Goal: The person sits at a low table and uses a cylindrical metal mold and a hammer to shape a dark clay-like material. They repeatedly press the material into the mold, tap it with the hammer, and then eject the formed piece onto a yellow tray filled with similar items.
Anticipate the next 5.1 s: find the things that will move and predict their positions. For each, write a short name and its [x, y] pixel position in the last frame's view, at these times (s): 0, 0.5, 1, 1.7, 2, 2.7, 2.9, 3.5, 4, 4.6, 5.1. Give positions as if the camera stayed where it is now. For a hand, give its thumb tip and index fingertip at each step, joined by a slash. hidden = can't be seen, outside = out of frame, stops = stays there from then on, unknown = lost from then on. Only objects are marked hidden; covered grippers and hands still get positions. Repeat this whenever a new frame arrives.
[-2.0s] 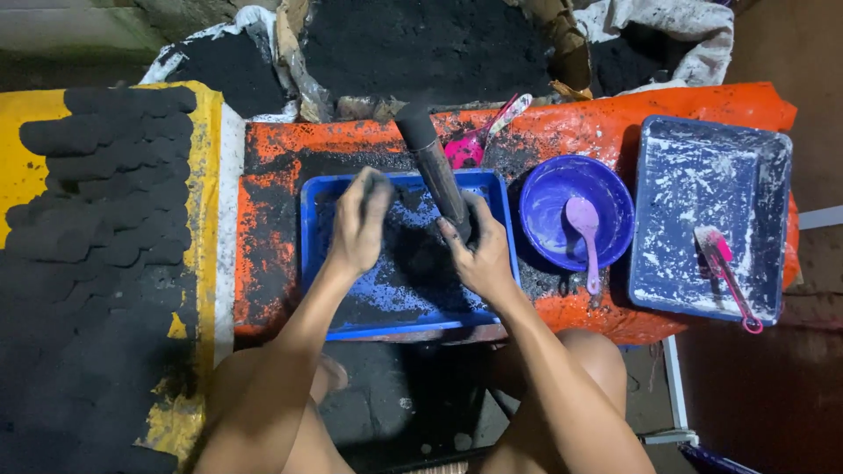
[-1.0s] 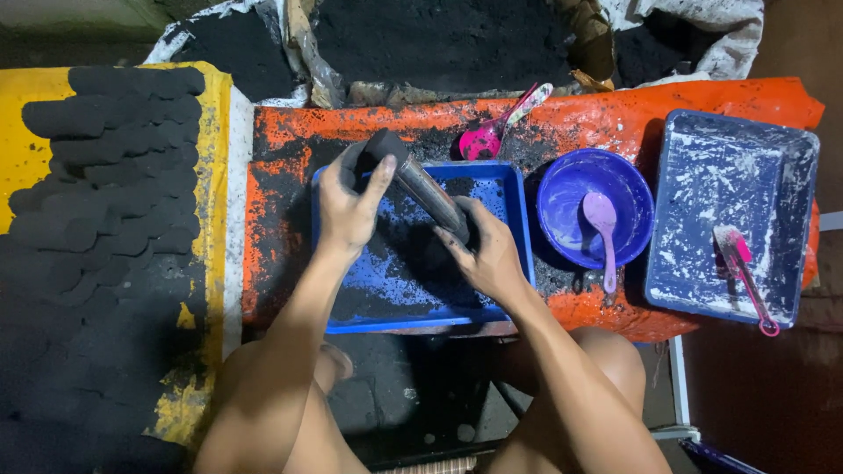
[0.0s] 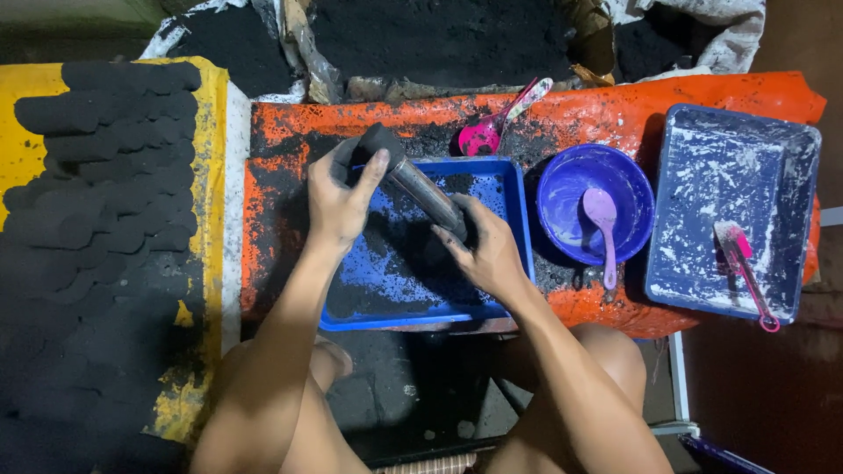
cylindrical metal mold tube: [424, 191] [428, 191] [427, 236] [434, 257] [441, 263] [433, 274] stops
dark plunger rod: [465, 233] [470, 234] [469, 246] hidden hidden [486, 310] stops
black cylindrical briquette: [377, 146] [380, 148] [336, 147] [397, 246] [409, 260] [407, 296] [395, 319] outside outside outside outside
left hand: [389, 147]/[387, 154] [395, 149]/[390, 154] [354, 145]/[345, 139] [432, 250]/[409, 240] [443, 277]/[403, 252] [431, 315]/[402, 305] [422, 346]/[392, 324] outside outside outside outside
right hand: [434, 231]/[446, 202] [437, 229]/[450, 197] [468, 268]/[465, 233] [421, 287]/[429, 236] [432, 277]/[431, 259] [460, 344]/[469, 293] [472, 358]/[480, 316] [464, 366]/[474, 321] [468, 363]/[480, 320] [474, 357]/[485, 314] [492, 324]/[491, 303]

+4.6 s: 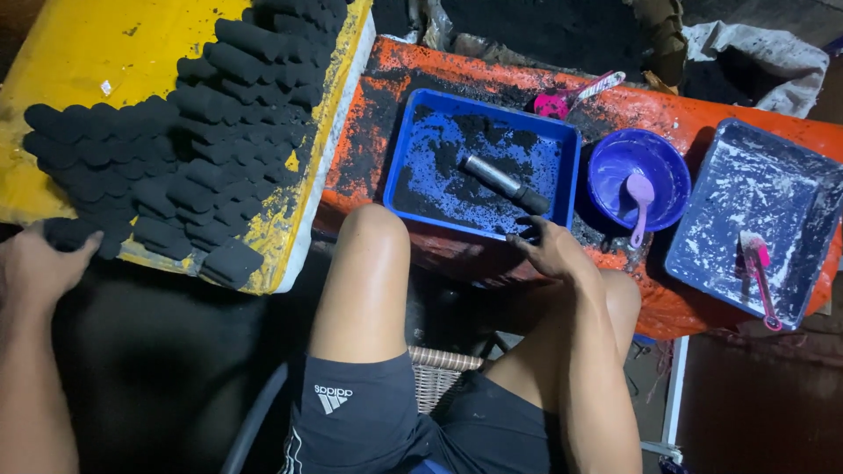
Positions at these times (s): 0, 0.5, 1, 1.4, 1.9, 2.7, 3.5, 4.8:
cylindrical metal mold tube: [491, 175] [491, 175] [486, 170] [499, 132] [467, 79] [437, 75] [484, 95] [492, 96]
dark plunger rod: [531, 200] [531, 200] [518, 187] [518, 169] [495, 147] [559, 134] [537, 112] [537, 112]
black cylindrical briquette: [76, 234] [96, 233] [96, 233] [96, 233] hidden hidden hidden hidden
left hand: [97, 238]/[37, 224] [69, 226]/[64, 238] [371, 257]/[375, 235] [503, 147]/[483, 173] [480, 61]/[476, 85] [422, 34]/[433, 64] [495, 75]/[490, 98] [496, 84]/[495, 95]
right hand: [510, 237]/[524, 217] [532, 211]/[534, 199] [514, 196]/[520, 182] [512, 175]/[524, 167] [497, 173]/[486, 180] [549, 172]/[563, 177] [498, 170]/[492, 140] [501, 141]/[490, 146]

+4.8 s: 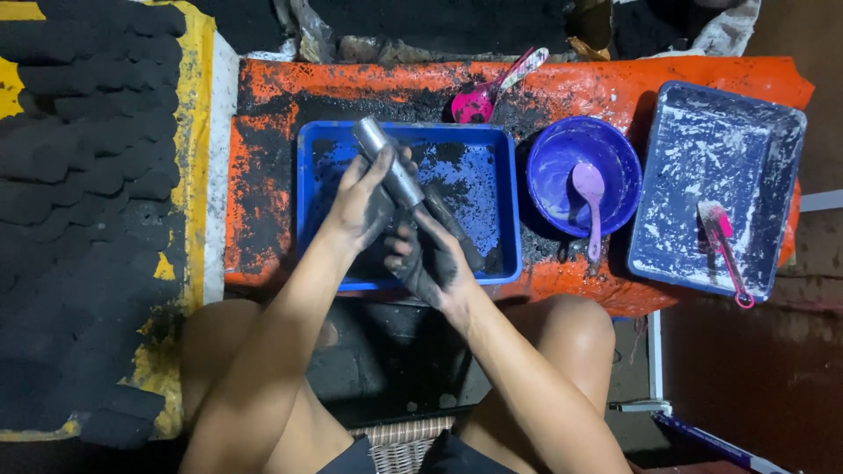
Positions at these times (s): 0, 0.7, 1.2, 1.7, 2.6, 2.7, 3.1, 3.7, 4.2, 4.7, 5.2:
cylindrical metal mold tube: [389, 165] [371, 165] [363, 161] [356, 176] [355, 170] [351, 175] [367, 164] [356, 165] [391, 174] [359, 180] [359, 176]
left hand: [389, 145]/[396, 149] [360, 137]/[371, 156] [344, 132]/[358, 145] [347, 131]/[360, 153] [331, 129]/[355, 159] [323, 135]/[351, 162] [346, 127]/[364, 151] [337, 126]/[357, 149] [374, 149]/[371, 165] [336, 151]/[357, 161] [346, 130]/[355, 155]
right hand: [415, 213]/[403, 223] [379, 243]/[379, 207] [402, 227]/[392, 201] [372, 227]/[362, 222] [401, 242]/[387, 202] [378, 240]/[367, 207] [405, 208]/[400, 207] [374, 217]/[372, 211] [397, 200]/[404, 205] [400, 204]/[395, 188] [366, 251]/[360, 221]

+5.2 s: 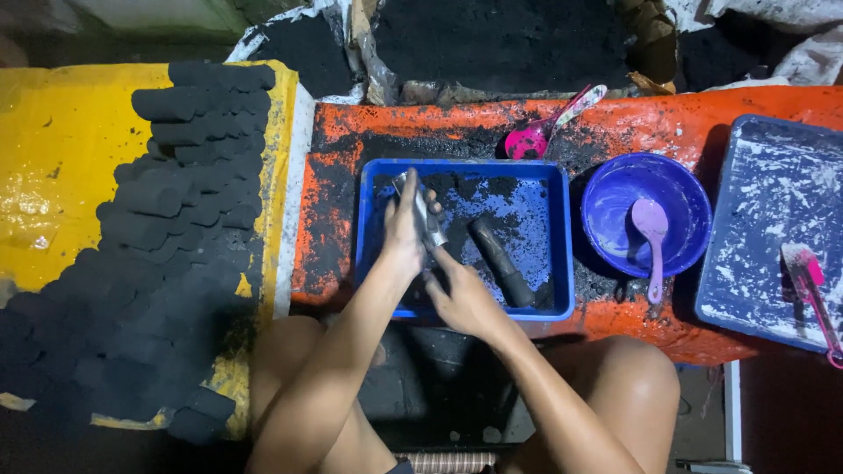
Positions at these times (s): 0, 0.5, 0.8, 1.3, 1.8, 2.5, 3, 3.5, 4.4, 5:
cylindrical metal mold tube: [420, 212] [431, 211] [451, 213] [441, 213] [414, 196] [423, 199] [414, 202] [414, 197] [422, 197] [440, 202]
left hand: [411, 172]/[417, 192] [406, 172]/[422, 182] [440, 173]/[448, 186] [443, 182]/[443, 190] [406, 164]/[405, 172] [419, 165]/[414, 170] [410, 168]/[409, 182] [407, 165]/[404, 177] [416, 162]/[412, 173] [446, 179]/[443, 172]
right hand: [423, 282]/[418, 252] [420, 267]/[438, 252] [450, 249]/[454, 284] [412, 277]/[423, 272] [454, 247]/[451, 230] [461, 250]/[456, 243] [472, 264]/[450, 236] [434, 259]/[427, 228] [454, 271]/[446, 234] [469, 235]/[465, 242]

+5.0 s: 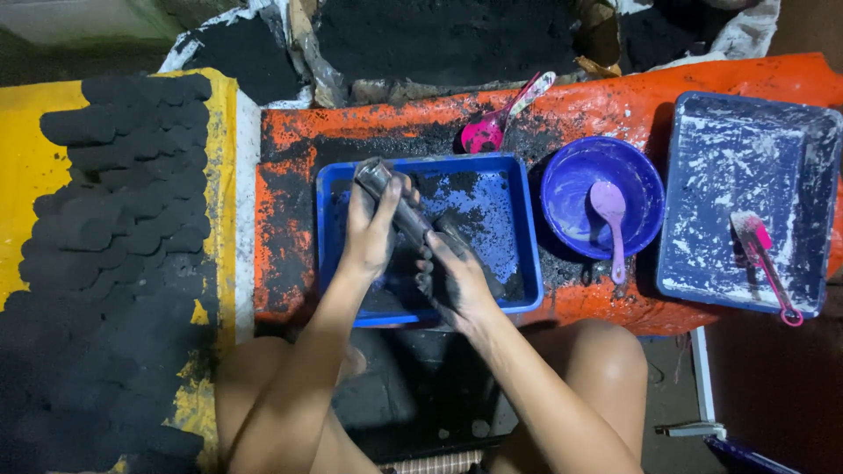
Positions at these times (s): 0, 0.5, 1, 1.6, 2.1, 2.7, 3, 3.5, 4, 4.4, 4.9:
cylindrical metal mold tube: [394, 204] [400, 221] [397, 260] [378, 205] [339, 183] [325, 176] [366, 194] [410, 194] [455, 180] [459, 197] [457, 198]
dark plunger rod: [468, 250] [468, 250] [468, 250] [457, 242] [491, 202] [477, 201] [492, 217] stops
left hand: [397, 179]/[394, 172] [411, 232]/[396, 227] [387, 253]/[395, 256] [392, 209]/[376, 195] [368, 170]/[351, 184] [350, 157]/[341, 173] [385, 178]/[379, 183] [401, 189]/[377, 168] [373, 178]/[369, 189] [429, 213]/[417, 209] [436, 224]/[435, 223]
right hand: [428, 235]/[426, 242] [429, 250]/[418, 228] [377, 298]/[388, 265] [465, 268]/[471, 240] [482, 212]/[496, 201] [482, 223]/[490, 199] [387, 243]/[403, 202] [409, 225]/[421, 213] [466, 182]/[483, 176] [463, 188]/[480, 181] [480, 181]/[484, 183]

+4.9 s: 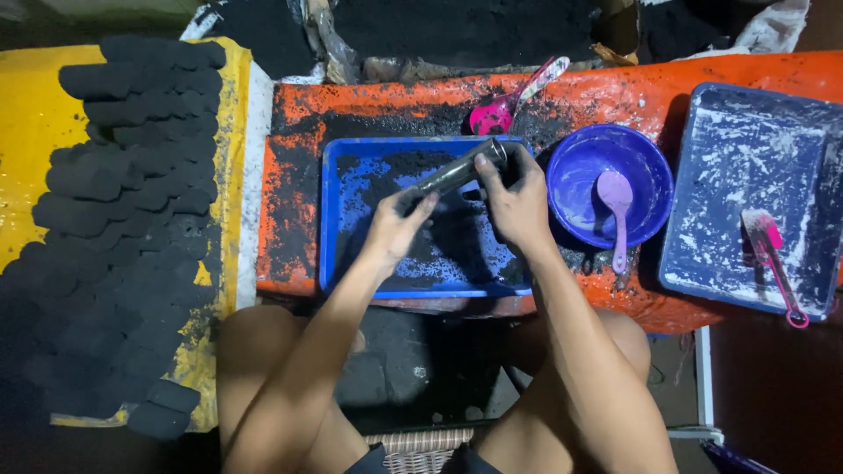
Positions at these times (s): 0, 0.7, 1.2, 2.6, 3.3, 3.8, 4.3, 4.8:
cylindrical metal mold tube: [457, 171] [475, 173] [473, 171] [451, 183] [444, 194] stops
left hand: [436, 197]/[436, 197] [435, 225]/[367, 189] [437, 158]/[361, 151] [403, 167]/[390, 161] [450, 190]/[442, 165] [459, 184]/[456, 165] [413, 179]/[371, 160] [421, 157]/[357, 156]
right hand: [480, 152]/[485, 156] [474, 165]/[493, 155] [465, 164]/[486, 157] [440, 198]/[451, 175] [428, 200]/[444, 199] [431, 207]/[451, 213] [424, 204]/[439, 189] [427, 205]/[443, 185]

